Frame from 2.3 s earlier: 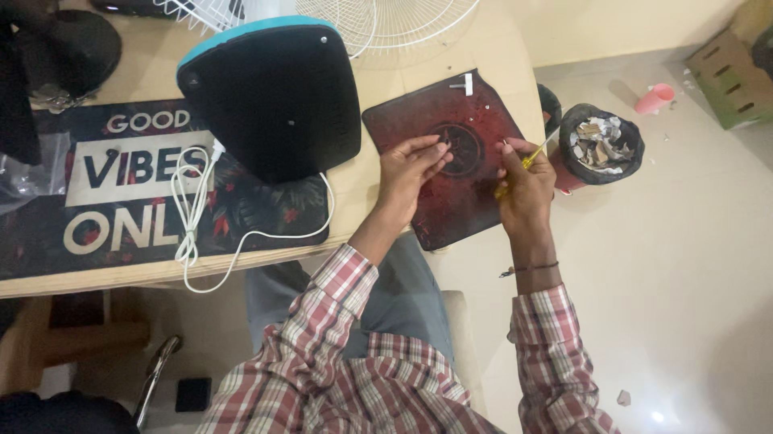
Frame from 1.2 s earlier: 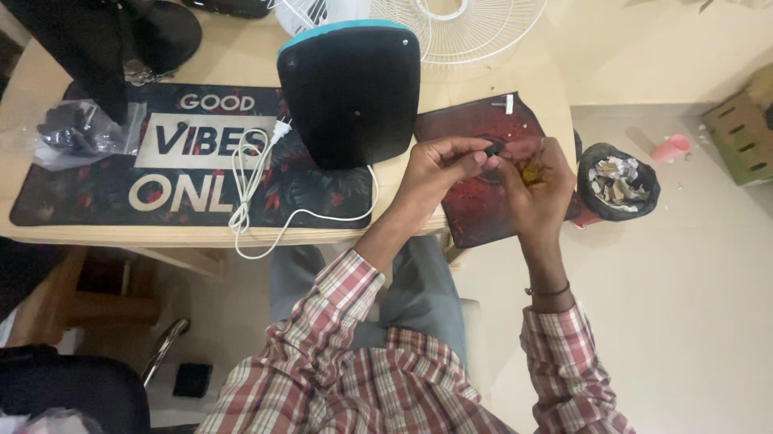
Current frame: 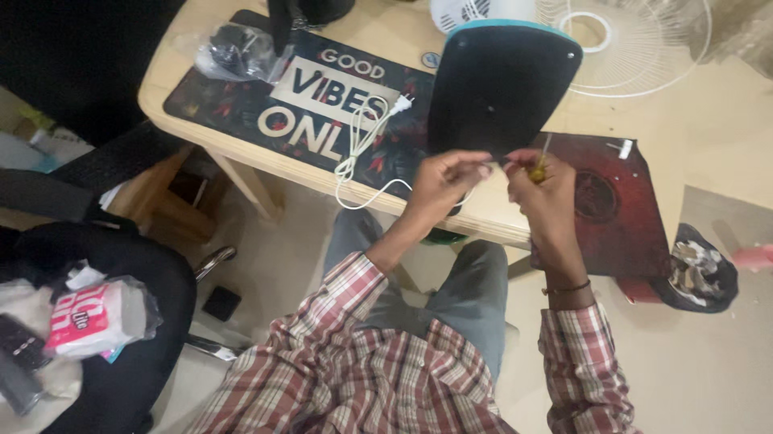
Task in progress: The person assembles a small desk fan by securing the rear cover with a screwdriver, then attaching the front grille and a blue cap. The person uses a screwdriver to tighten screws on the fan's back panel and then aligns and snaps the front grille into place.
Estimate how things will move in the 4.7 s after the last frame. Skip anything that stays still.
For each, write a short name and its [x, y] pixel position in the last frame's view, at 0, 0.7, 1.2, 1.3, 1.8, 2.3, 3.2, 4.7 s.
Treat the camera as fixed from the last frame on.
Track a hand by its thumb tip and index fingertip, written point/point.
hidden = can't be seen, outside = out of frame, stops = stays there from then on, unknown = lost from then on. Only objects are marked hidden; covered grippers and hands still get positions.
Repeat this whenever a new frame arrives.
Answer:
desk fan with black and blue base: [499, 90] [491, 92] [486, 76] [491, 62] [516, 11] outside outside outside
yellow screwdriver: [540, 165] [589, 38] [599, 53] [605, 50] [533, 77] [496, 66] [465, 34] [466, 23]
left hand: [482, 171]/[484, 155] [438, 133]/[421, 123] [423, 104]/[405, 93] [426, 96]/[409, 82] [421, 70]/[424, 38] [445, 67]/[435, 22] [443, 58]/[433, 13] [434, 48]/[433, 2]
right hand: [514, 164]/[509, 159] [575, 36]/[574, 36] [585, 48]/[585, 49] [592, 37]/[591, 37] [510, 74]/[508, 67] [472, 63]/[470, 59] [445, 43]/[452, 37] [444, 37]/[444, 30]

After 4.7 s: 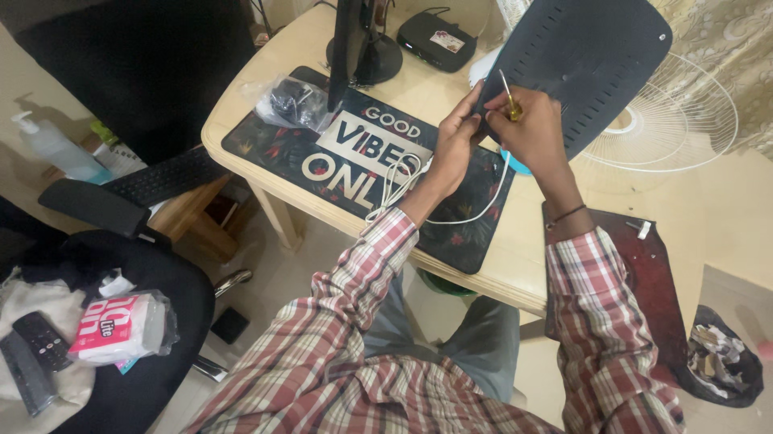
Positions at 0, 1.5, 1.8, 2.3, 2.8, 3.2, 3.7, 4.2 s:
desk fan with black and blue base: [572, 70] [580, 81] [571, 84] [565, 84] [563, 87] [564, 88] [561, 88] [565, 77]
yellow screwdriver: [512, 105] [510, 132] [589, 156] [603, 190] [600, 189] [589, 185] [581, 179] [584, 173]
left hand: [479, 120]/[483, 82] [478, 126]/[489, 91] [499, 139]/[488, 92] [503, 139]/[487, 99] [504, 141]/[487, 100] [505, 141]/[488, 99] [513, 137]/[474, 90] [563, 150]/[493, 74]
right hand: [492, 114]/[492, 108] [498, 129]/[499, 118] [568, 141]/[571, 135] [578, 174]/[577, 169] [572, 173]/[572, 170] [573, 171]/[570, 161] [570, 164]/[565, 155] [566, 159]/[565, 154]

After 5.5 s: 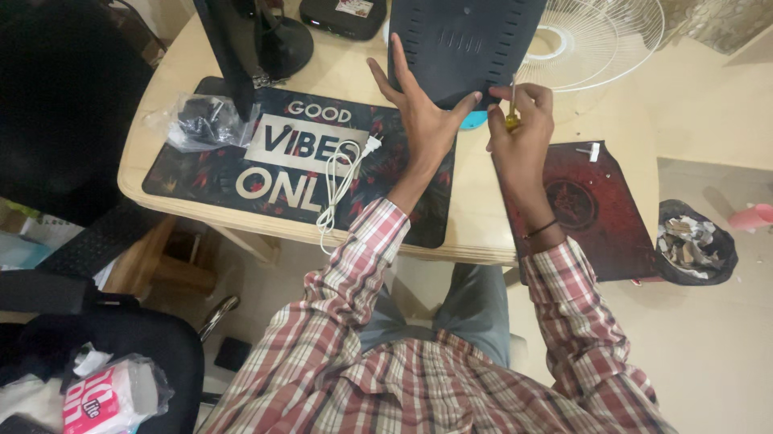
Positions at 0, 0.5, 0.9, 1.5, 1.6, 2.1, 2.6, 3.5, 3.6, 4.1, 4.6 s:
yellow screwdriver: [512, 113] [543, 126] [533, 119] [527, 119] [527, 120] [521, 121] [509, 128] [544, 139] [530, 130] [522, 121] [521, 120]
small black rubber foot: [493, 99] [513, 111] [499, 106] [496, 106] [495, 107] [494, 108] [493, 106] [491, 102] [492, 103] stops
left hand: [478, 98]/[390, 36] [481, 99]/[391, 39] [480, 99]/[389, 40] [481, 103]/[396, 44] [481, 104]/[396, 45] [491, 108]/[398, 48] [491, 110]/[411, 50] [493, 107]/[426, 40] [493, 108]/[427, 41] stops
right hand: [494, 106]/[496, 89] [518, 115]/[518, 107] [510, 111]/[510, 106] [508, 111]/[512, 106] [508, 110]/[512, 107] [504, 106]/[500, 103] [497, 103]/[496, 108] [537, 142]/[542, 130] [530, 139]/[534, 121] [519, 132]/[521, 114] [526, 145]/[521, 115]

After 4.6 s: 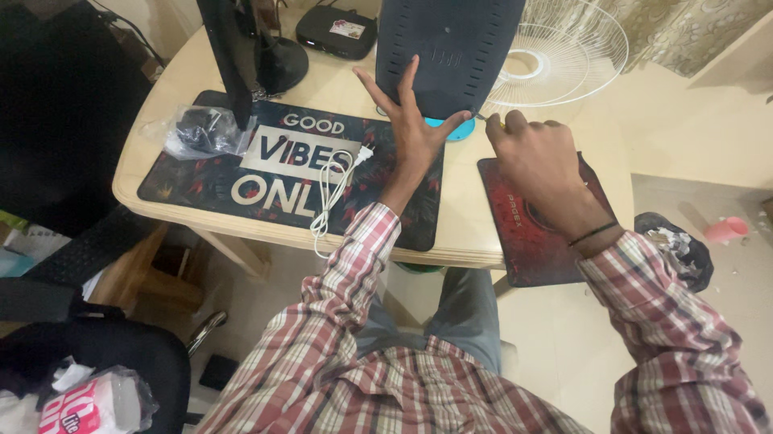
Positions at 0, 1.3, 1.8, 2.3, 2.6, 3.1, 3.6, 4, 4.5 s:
yellow screwdriver: [499, 125] [520, 135] [509, 134] [508, 135] [492, 131] [509, 142] [497, 116] [490, 118] [489, 116]
left hand: [474, 120]/[410, 58] [477, 122]/[410, 60] [477, 122]/[410, 60] [475, 124]/[409, 62] [476, 126]/[409, 63] [473, 122]/[406, 61] [468, 118]/[406, 56] [435, 118]/[398, 54] [420, 122]/[355, 69]
right hand: [504, 148]/[498, 121] [513, 133]/[514, 123] [506, 142]/[500, 126] [501, 138]/[498, 125] [494, 141]/[494, 140] [518, 134]/[495, 141] [484, 116]/[482, 109] [484, 109]/[479, 117] [483, 100]/[474, 117]

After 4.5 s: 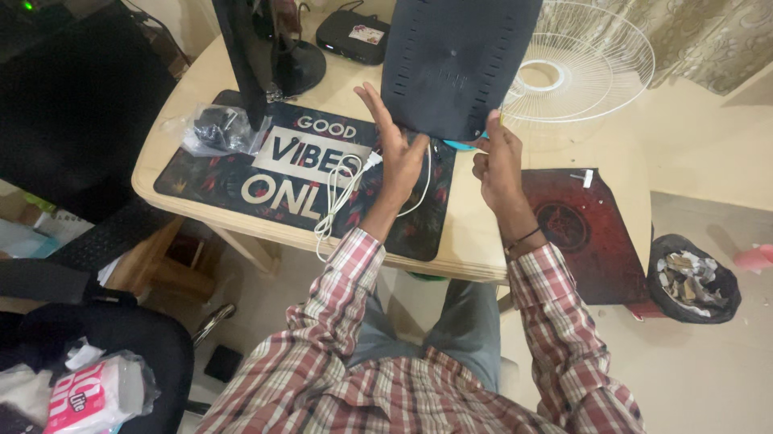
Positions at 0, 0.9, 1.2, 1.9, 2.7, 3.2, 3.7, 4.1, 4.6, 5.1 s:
desk fan with black and blue base: [458, 53] [452, 65] [455, 69] [452, 62] [457, 60] [458, 60] [458, 63] [453, 59] stops
yellow screwdriver: [498, 133] [496, 129] [497, 134] [515, 180] [497, 161] [492, 151] [504, 179] [501, 165] [493, 162] [493, 164]
left hand: [425, 136]/[362, 82] [454, 160]/[449, 149] [459, 137]/[458, 128] [467, 138]/[471, 126] [470, 136]/[475, 124] [474, 136]/[477, 122] [474, 139]/[470, 125] [470, 137]/[467, 123] [469, 139]/[465, 124] [469, 141]/[466, 129]
right hand: [491, 116]/[482, 133] [483, 123]/[482, 140] [488, 128]/[480, 142] [510, 183]/[515, 169] [498, 171]/[497, 153] [492, 173]/[500, 162] [512, 169]/[499, 175] [509, 181]/[505, 160] [503, 176]/[494, 155] [498, 180]/[493, 157]

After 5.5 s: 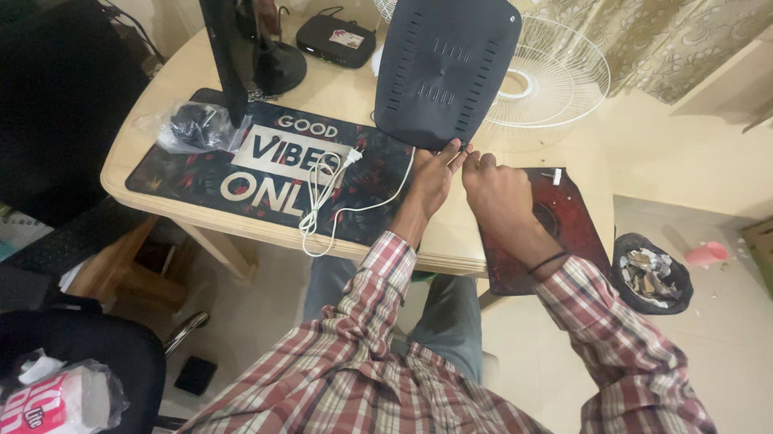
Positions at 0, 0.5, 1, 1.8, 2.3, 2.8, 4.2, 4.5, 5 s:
yellow screwdriver: [472, 159] [486, 176] [509, 166] [495, 163] [487, 154] [487, 154] [493, 160] [477, 154] [487, 156]
left hand: [458, 144]/[455, 132] [457, 145]/[452, 129] [448, 129]/[445, 115] [460, 137]/[453, 115] [459, 135]/[459, 120] [460, 139]/[453, 124] [456, 139]/[451, 127] [456, 138]/[454, 130] [459, 149]/[452, 135]
right hand: [477, 175]/[478, 159] [494, 167]/[483, 170] [511, 169]/[512, 157] [491, 172]/[493, 155] [486, 166]/[485, 148] [483, 153]/[482, 148] [490, 168]/[481, 148] [485, 174]/[483, 158] [479, 151]/[485, 155]

